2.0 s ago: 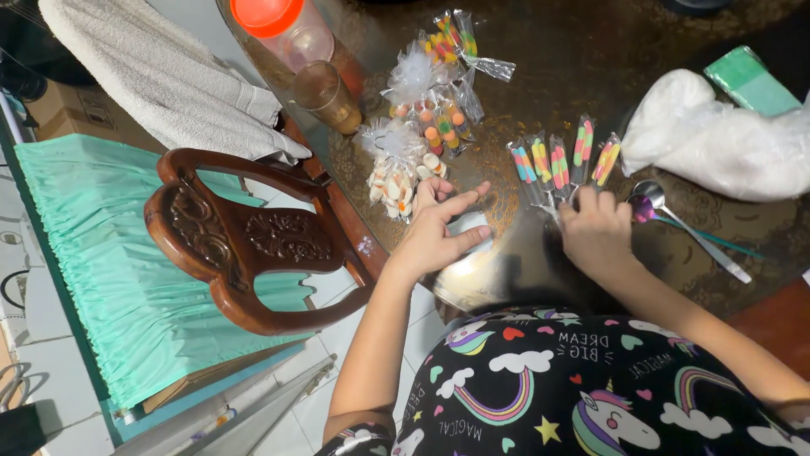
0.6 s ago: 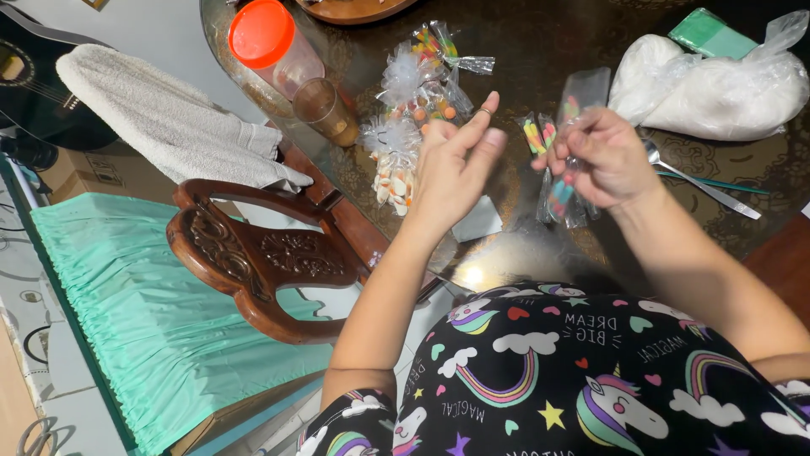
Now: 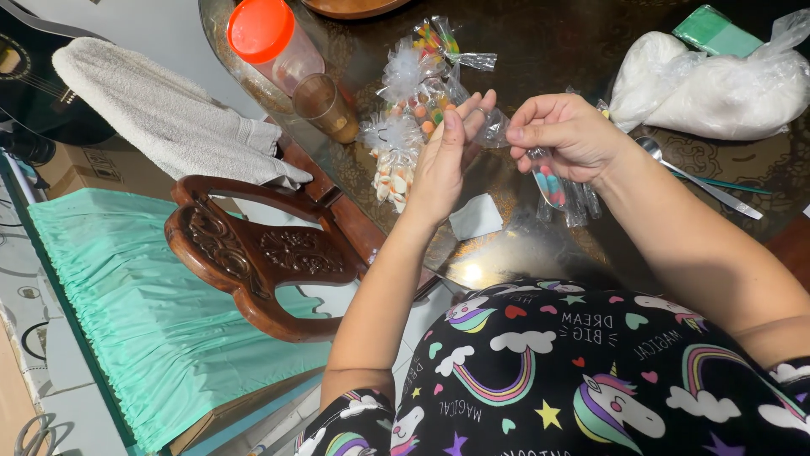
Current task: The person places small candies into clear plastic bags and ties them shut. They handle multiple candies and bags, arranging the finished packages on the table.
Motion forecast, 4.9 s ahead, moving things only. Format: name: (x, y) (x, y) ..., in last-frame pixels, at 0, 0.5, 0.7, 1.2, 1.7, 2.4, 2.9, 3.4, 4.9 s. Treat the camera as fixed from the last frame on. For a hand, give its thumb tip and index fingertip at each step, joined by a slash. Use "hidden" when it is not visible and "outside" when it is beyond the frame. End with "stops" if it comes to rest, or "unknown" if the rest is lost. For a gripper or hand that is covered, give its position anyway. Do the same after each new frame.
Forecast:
clear bag with blue and pink gummy worm: (548, 182) (552, 178) (558, 182) (538, 189) (446, 141) (491, 166) hidden hidden hidden
clear bag with yellow, green and pink gummy worm: hidden hidden hidden hidden (534, 138) (525, 173) (517, 189) (497, 162) (524, 192)
left hand: (443, 111)/(476, 94) (497, 134)/(496, 112) (495, 143)/(494, 120) (491, 149)/(499, 94) (463, 158)/(451, 85) (516, 191)/(499, 108) (509, 139)/(504, 129) (496, 136)/(494, 136) (483, 138)/(487, 85)
right hand: (520, 132)/(518, 130) (514, 138)/(514, 138) (518, 144)/(515, 142) (529, 152)/(517, 140) (548, 204)/(539, 206) (532, 123)/(534, 113) (521, 118)/(523, 107) (523, 142)/(518, 135) (518, 155)/(514, 138)

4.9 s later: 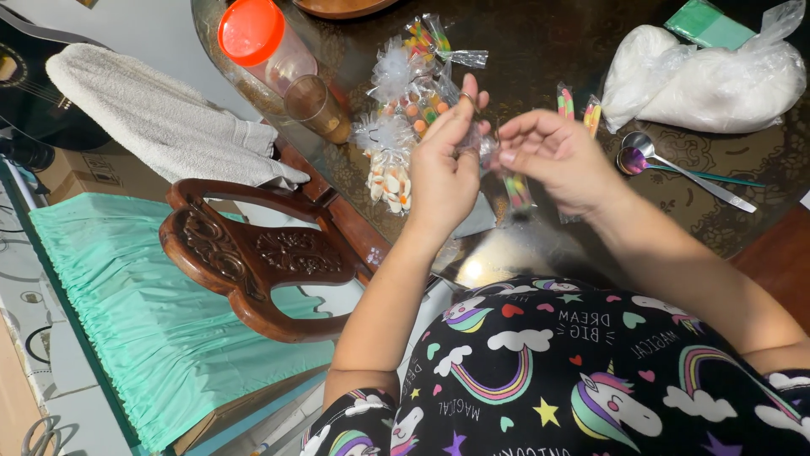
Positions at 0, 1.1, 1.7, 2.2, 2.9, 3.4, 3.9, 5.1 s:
clear bag with yellow, green and pink gummy worm: (516, 190) (492, 164) (502, 171) hidden hidden hidden hidden hidden
clear bag with red, orange and green gummy worm: hidden (541, 225) (541, 193) (522, 190) (525, 194) (542, 208) (542, 211) (489, 187)
clear bag with pink and green gummy worm: (566, 104) hidden hidden hidden hidden hidden hidden (510, 171)
left hand: (474, 137)/(475, 84) (468, 141)/(477, 99) (493, 135)/(504, 116) (489, 125)/(498, 114) (489, 132)/(493, 125) (496, 133)/(499, 136) (501, 141)/(505, 115) (464, 159)/(472, 107)
right hand: (510, 153)/(506, 137) (536, 122)/(543, 106) (510, 122)/(519, 105) (507, 131)/(516, 116) (518, 148)/(510, 147) (524, 142)/(518, 148) (525, 149)/(523, 146) (504, 128)/(504, 117)

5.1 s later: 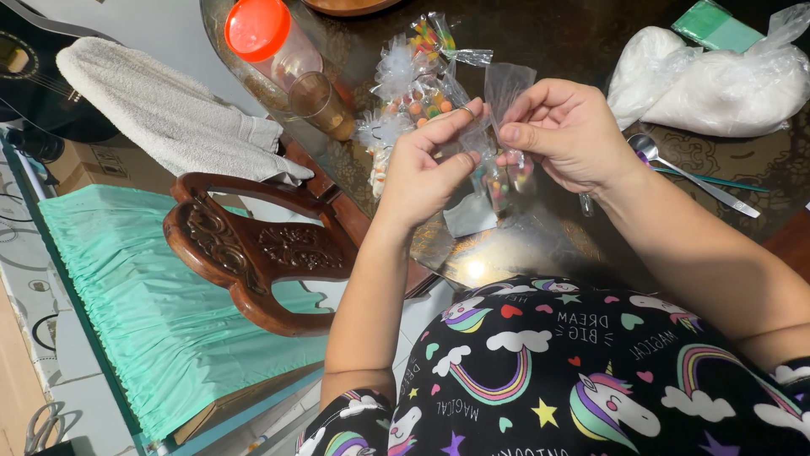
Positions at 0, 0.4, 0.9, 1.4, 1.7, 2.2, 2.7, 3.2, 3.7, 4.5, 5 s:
clear bag with pink and green gummy worm: (519, 171) (516, 179) (523, 188) (523, 205) (521, 197) (521, 208) hidden hidden hidden hidden hidden
clear bag with yellow and pink gummy worm: (599, 118) (599, 118) (599, 118) (599, 118) (599, 118) (599, 118) (599, 118) (503, 224) (562, 212) outside outside
left hand: (473, 159)/(481, 106) (474, 158)/(487, 113) (475, 134)/(497, 123) (490, 133)/(491, 117) (494, 146)/(493, 130) (494, 152)/(512, 122) (476, 168)/(460, 99) (513, 189)/(442, 81) (554, 193)/(501, 94) (666, 266)/(595, 172) (676, 261)/(653, 166)
right hand: (514, 128)/(515, 116) (513, 128)/(512, 121) (516, 136)/(515, 128) (523, 147)/(512, 136) (513, 163)/(514, 151) (518, 169)/(511, 161) (589, 187)/(574, 184) (535, 161)/(530, 148) (575, 179)/(580, 155) (703, 260)/(690, 241) (754, 228)/(755, 221)

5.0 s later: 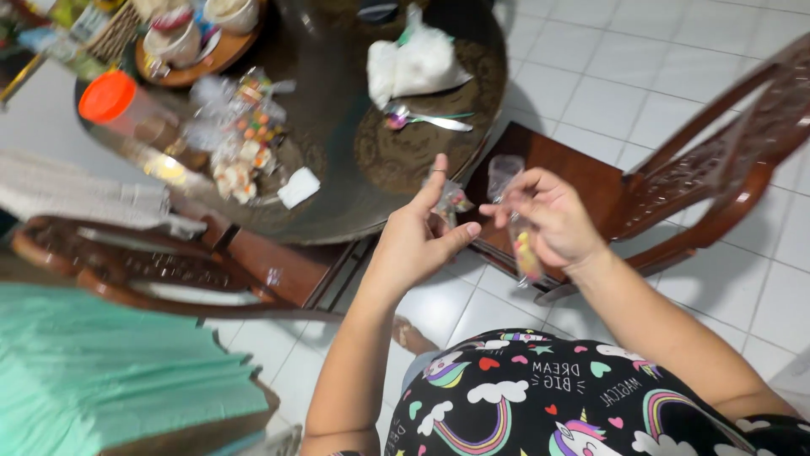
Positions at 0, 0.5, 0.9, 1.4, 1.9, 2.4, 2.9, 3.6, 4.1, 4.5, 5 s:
clear bag with yellow and pink gummy worm: (525, 253) (426, 367) (336, 332) (247, 253) (229, 211) (120, 150) hidden hidden hidden hidden hidden
bunch of bagged white and orange egg candies: (235, 160) (235, 160) (235, 160) (235, 160) (235, 160) (235, 160) (227, 178) (175, 171) (140, 172) (123, 195) (99, 202)
bunch of bagged multicolored round gummies: (240, 111) (240, 111) (240, 111) (240, 111) (240, 111) (240, 111) (240, 111) (240, 111) (240, 111) (260, 136) (237, 99)
left hand: (467, 237)/(435, 166) (373, 294)/(375, 262) (322, 275)/(323, 250) (280, 232)/(267, 210) (256, 210)/(253, 175) (250, 210)/(230, 177) (216, 215)/(204, 194) (239, 211)/(230, 179) (201, 247)/(197, 197) (171, 276)/(183, 234) (172, 290)/(162, 235)
right hand: (514, 200)/(513, 194) (417, 269)/(417, 268) (361, 257)/(360, 257) (315, 228)/(315, 228) (306, 204)/(302, 207) (296, 160)/(296, 156) (245, 161)/(235, 159) (199, 164)/(199, 164) (232, 77)/(233, 78) (277, 100)/(291, 99) (266, 61)/(279, 57)

